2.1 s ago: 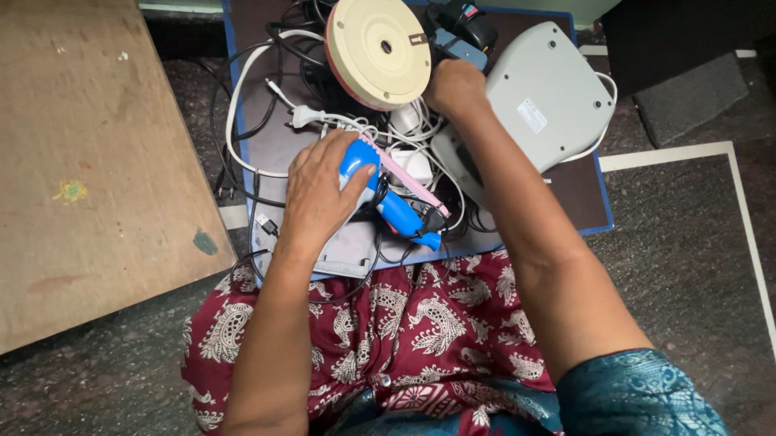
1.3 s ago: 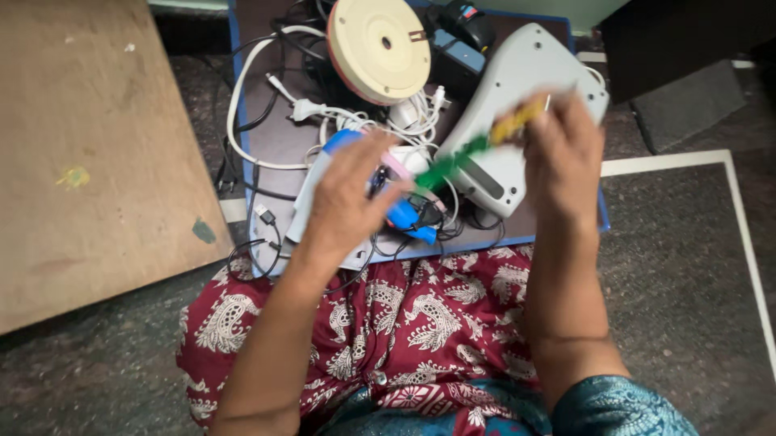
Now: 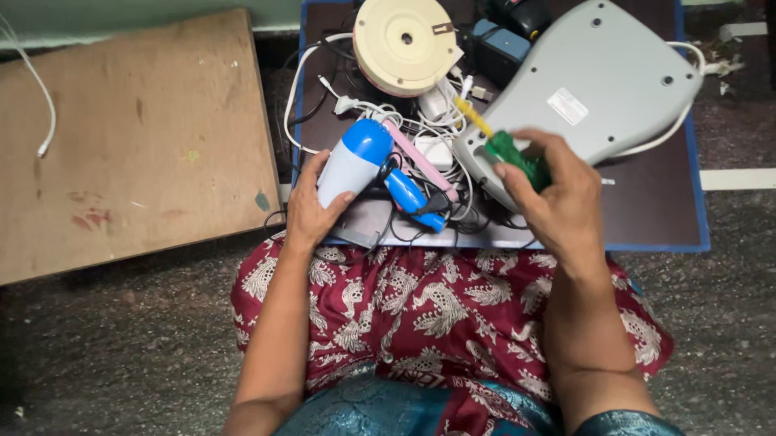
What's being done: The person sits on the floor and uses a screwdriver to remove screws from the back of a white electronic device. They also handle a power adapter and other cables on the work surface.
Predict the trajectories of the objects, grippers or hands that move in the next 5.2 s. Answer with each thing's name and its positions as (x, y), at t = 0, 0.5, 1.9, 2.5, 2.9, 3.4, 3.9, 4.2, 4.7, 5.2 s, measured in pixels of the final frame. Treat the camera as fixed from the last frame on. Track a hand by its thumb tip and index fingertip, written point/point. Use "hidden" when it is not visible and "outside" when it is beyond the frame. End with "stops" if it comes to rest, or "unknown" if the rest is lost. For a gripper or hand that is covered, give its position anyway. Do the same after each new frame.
green-handled screwdriver: (500, 145) (530, 142) (486, 113) (524, 96) (535, 99) (527, 102) (526, 103) (517, 98) stops
blue and white hair dryer: (356, 162) (348, 147) (326, 190) stops
round cream extension reel: (405, 42) (405, 42) (390, 56) (276, 14) (324, 87) (389, 123) (388, 138) stops
left hand: (353, 194)/(324, 151) (353, 188)/(319, 146) (353, 67)/(326, 59) (211, 24)/outside (266, 89)/(272, 63) (349, 118)/(339, 98) (405, 27)/(414, 17) (421, 29)/(409, 7) (409, 31)/(406, 15) (421, 37)/(406, 4)
right hand: (500, 169)/(519, 136) (539, 172)/(549, 142) (496, 136)/(506, 118) (532, 120)/(542, 102) (542, 123)/(552, 107) (534, 125)/(542, 109) (532, 125)/(541, 110) (523, 122)/(533, 104) stops

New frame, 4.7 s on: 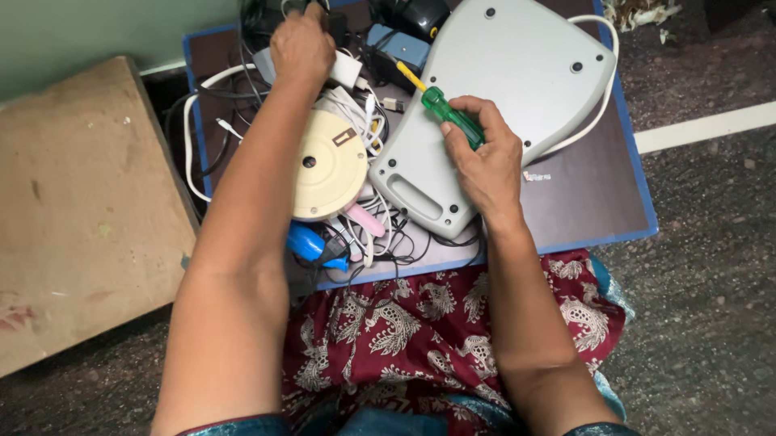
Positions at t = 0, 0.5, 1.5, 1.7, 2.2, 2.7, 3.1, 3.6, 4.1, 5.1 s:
green-handled screwdriver: (436, 102) (434, 103) (431, 116) (434, 115) (432, 114) (418, 113) (419, 121) (414, 120) (412, 124) (379, 151)
black power cord with three-pin plug: hidden hidden (174, 162) (175, 168) (126, 231) (289, 256) (310, 247) stops
black power adapter brick: (264, 65) (264, 65) (264, 65) (264, 65) (264, 65) (264, 65) (264, 65) (261, 95) (218, 70) (193, 163)
left hand: (323, 33)/(316, 16) (338, 37)/(312, 5) (134, 197)/(147, 150) (137, 191)/(168, 159) (61, 253)/(99, 202) (246, 280)/(277, 241) (238, 70)/(171, 64) (260, 74)/(198, 72) (211, 65)/(163, 30) (172, 155)/(184, 144)
right hand: (447, 124)/(456, 102) (445, 127)/(455, 104) (448, 138)/(456, 118) (454, 142)/(459, 125) (451, 139)/(454, 122) (433, 136)/(440, 116) (433, 141)/(440, 119) (426, 143)/(436, 121) (421, 146)/(429, 121) (404, 177)/(407, 152)

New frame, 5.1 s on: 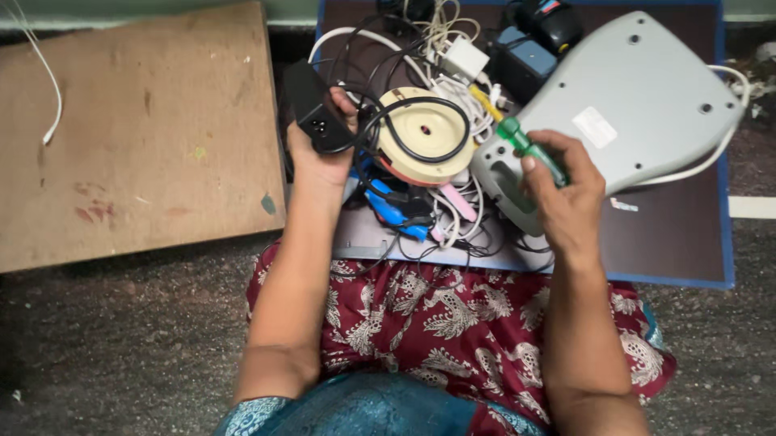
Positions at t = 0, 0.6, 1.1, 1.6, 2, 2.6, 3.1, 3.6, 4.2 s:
green-handled screwdriver: (512, 132) (459, 159) (496, 165) (520, 171) (540, 184) (513, 195) (495, 193) (504, 197) (483, 202)
black power adapter brick: (316, 107) (318, 111) (344, 147) (367, 186) (358, 205) (343, 150) (348, 131) (363, 166) (391, 156)
left hand: (305, 93)/(321, 86) (282, 89)/(325, 84) (336, 180)/(342, 110) (364, 224)/(363, 162) (357, 238)/(347, 157) (295, 122)/(362, 113) (299, 101)/(357, 104) (328, 140)/(370, 127) (333, 137)/(403, 130)
right hand: (529, 160)/(536, 139) (478, 186)/(487, 158) (517, 196)/(531, 169) (539, 210)/(560, 185) (561, 227)/(585, 200) (544, 227)/(555, 203) (523, 223)/(529, 193) (531, 231)/(545, 199) (511, 234)/(515, 202)

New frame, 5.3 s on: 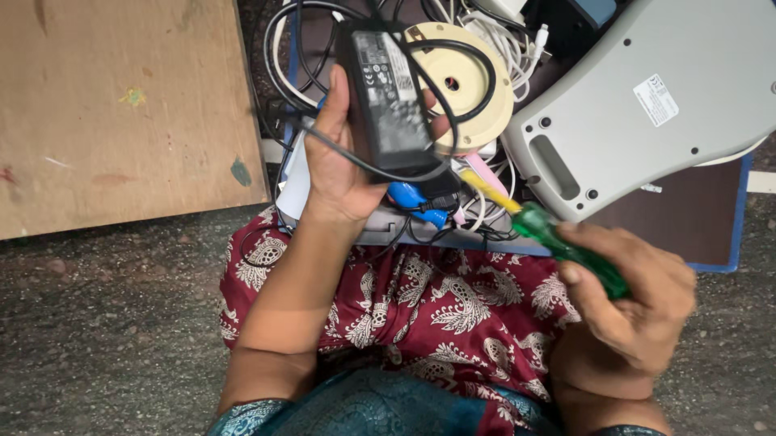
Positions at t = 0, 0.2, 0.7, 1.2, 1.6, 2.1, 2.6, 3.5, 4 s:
green-handled screwdriver: (531, 222) (535, 254) (527, 226) (480, 192) (456, 201) (441, 206) (436, 219) (451, 220) (444, 210)
black power adapter brick: (387, 97) (389, 99) (394, 105) (332, 91) (302, 121) (284, 115) (282, 108) (296, 99) (303, 96)
left hand: (333, 69)/(398, 64) (329, 76)/(404, 57) (353, 101)/(342, 45) (278, 98)/(300, 39) (225, 143)/(261, 47) (196, 127)/(245, 35) (198, 99)/(262, 36) (220, 85)/(289, 56) (233, 88)/(305, 57)
right hand: (572, 262)/(575, 236) (582, 288)/(576, 271) (537, 264)/(559, 230) (496, 218)/(518, 197) (475, 223)/(492, 201) (456, 236)/(471, 212) (478, 228)/(471, 242) (463, 245)/(493, 217) (461, 244)/(477, 217)

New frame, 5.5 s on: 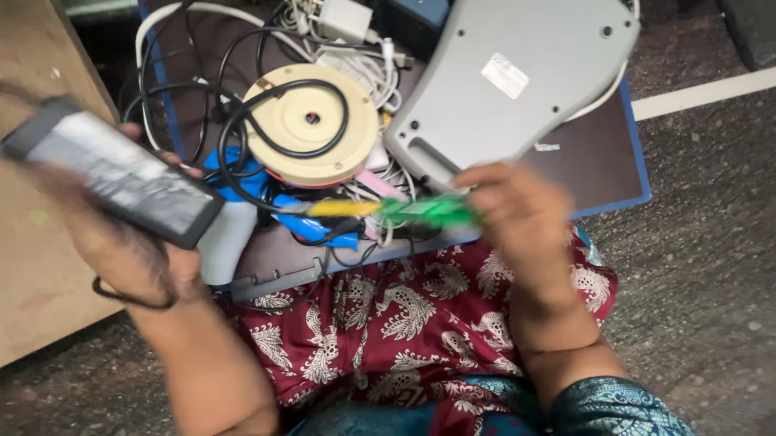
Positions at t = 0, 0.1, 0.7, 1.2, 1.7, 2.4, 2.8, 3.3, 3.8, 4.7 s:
green-handled screwdriver: (395, 211) (513, 157) outside (665, 78) (606, 82) (572, 79) (618, 81) (620, 146) (617, 130) (514, 190)
black power adapter brick: (119, 173) (173, 155) (298, 29) (357, 32) stops
large grey-white electronic device: (509, 75) (509, 75) (509, 75) (509, 75) (490, 82) (486, 76) (497, 98) (486, 83) (499, 77) (492, 78)
left hand: (68, 172)/(80, 129) (167, 144)/(98, 81) (298, 4)/outside (410, 113)/(385, 90) (462, 97)/(432, 81) (461, 112)/(436, 21) (457, 134)/(450, 21) (419, 132)/(417, 25) (421, 129)/(452, 59) (413, 149)/(434, 50)
right hand: (483, 187)/(466, 183) (619, 164)/(583, 141) outside/(768, 138) (647, 74)/(647, 94) (585, 60)/(570, 64) (556, 65)/(538, 59) (586, 96)/(603, 81) (605, 176)/(626, 137) (610, 155)/(634, 125) (518, 210)/(524, 183)

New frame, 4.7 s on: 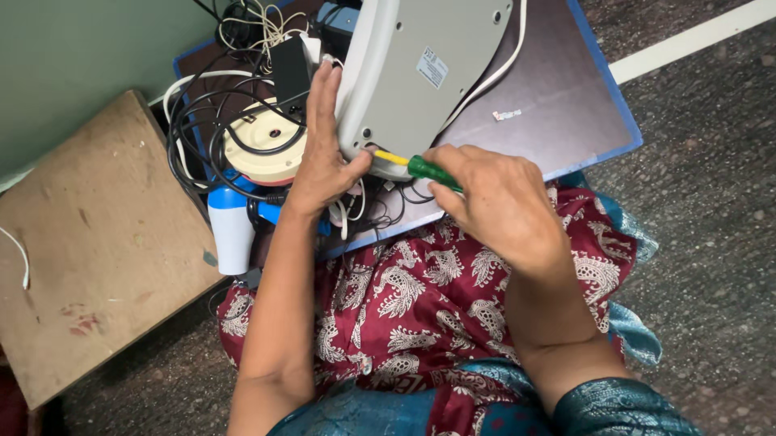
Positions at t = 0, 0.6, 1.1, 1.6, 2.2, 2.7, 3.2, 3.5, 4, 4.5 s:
green-handled screwdriver: (420, 167) (401, 162) (406, 170) (398, 162) (410, 146) (409, 149) (407, 137) (401, 151) (407, 134) (409, 142)
large grey-white electronic device: (418, 70) (406, 63) (417, 73) (421, 71) (423, 73) (426, 71) (420, 65) (412, 56) stops
left hand: (371, 153)/(338, 69) (380, 156)/(327, 110) (386, 160)/(329, 110) (393, 157)/(333, 110) (391, 159)/(336, 110) (399, 157)/(343, 111) (405, 154)/(345, 112) stops
right hand: (429, 185)/(428, 159) (411, 185)/(422, 157) (420, 196)/(432, 165) (423, 205)/(420, 166) (452, 167)/(456, 134) (439, 167)/(445, 133) (456, 130)/(465, 106) (456, 161)/(467, 140) (460, 114)/(479, 91) (466, 136)/(482, 115)

